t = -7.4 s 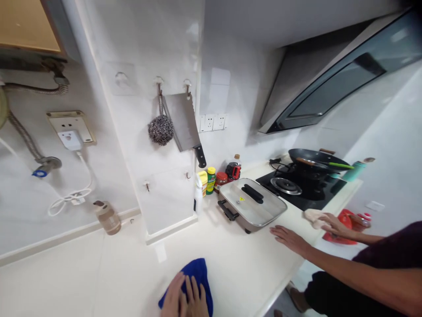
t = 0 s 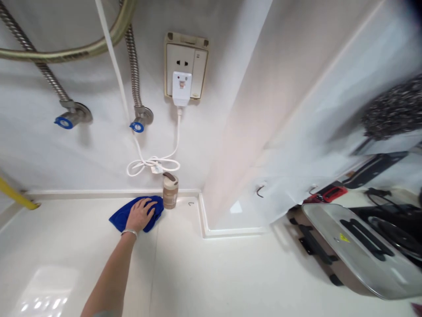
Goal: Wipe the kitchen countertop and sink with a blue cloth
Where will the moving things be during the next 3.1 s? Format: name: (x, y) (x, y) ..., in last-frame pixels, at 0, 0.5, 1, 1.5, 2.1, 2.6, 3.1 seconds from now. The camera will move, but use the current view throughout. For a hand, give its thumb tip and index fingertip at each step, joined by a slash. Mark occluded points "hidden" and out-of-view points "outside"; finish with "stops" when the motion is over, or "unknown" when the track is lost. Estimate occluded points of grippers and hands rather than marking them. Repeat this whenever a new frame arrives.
blue cleaning cloth: (138, 214) (134, 235) (206, 309) outside outside outside outside
left hand: (153, 209)/(156, 202) (151, 228)/(148, 216) outside/(232, 301) (176, 316)/(177, 288) (183, 312)/(174, 302) outside outside

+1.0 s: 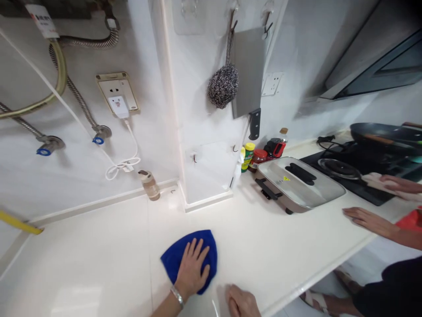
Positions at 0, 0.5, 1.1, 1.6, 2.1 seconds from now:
blue cleaning cloth: (191, 259) (198, 271) (194, 252) (185, 279) (184, 275)
left hand: (203, 266)/(208, 247) (169, 270)/(167, 252) (162, 255)/(158, 253) (152, 276)/(149, 275) (145, 293)/(145, 291)
right hand: (231, 297)/(228, 305) (232, 278)/(228, 266) (219, 246)/(222, 233) (219, 276)/(215, 269) (230, 292)/(221, 287)

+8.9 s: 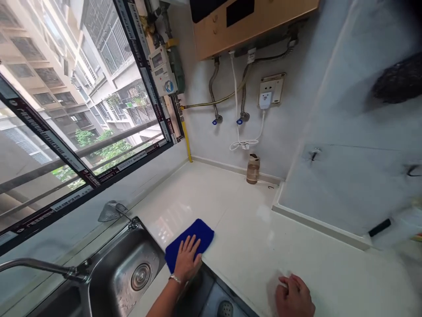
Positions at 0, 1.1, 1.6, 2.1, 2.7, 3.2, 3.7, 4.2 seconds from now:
blue cleaning cloth: (189, 246) hidden hidden (171, 189) (233, 212) (265, 252) (263, 256) outside
right hand: (286, 288)/(283, 283) (286, 278)/(281, 276) (281, 272)/(280, 271) (284, 275)/(283, 275) (289, 276)/(285, 270) (304, 289)/(306, 277) (255, 247)/(272, 242) (320, 307)/(351, 303)

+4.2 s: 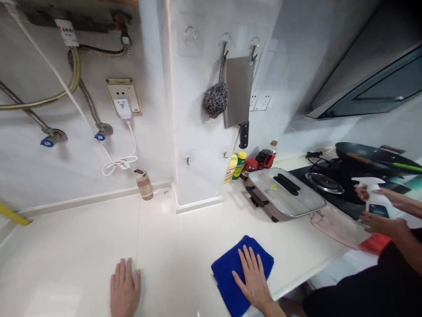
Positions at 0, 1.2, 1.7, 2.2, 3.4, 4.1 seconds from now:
blue cleaning cloth: (242, 274) (234, 208) (234, 205) (243, 233) (251, 250) (168, 241)
right hand: (233, 270)/(239, 249) (230, 195)/(234, 190) (226, 193)/(228, 187) (229, 222)/(226, 211) (241, 244)/(245, 230) (153, 236)/(153, 221)

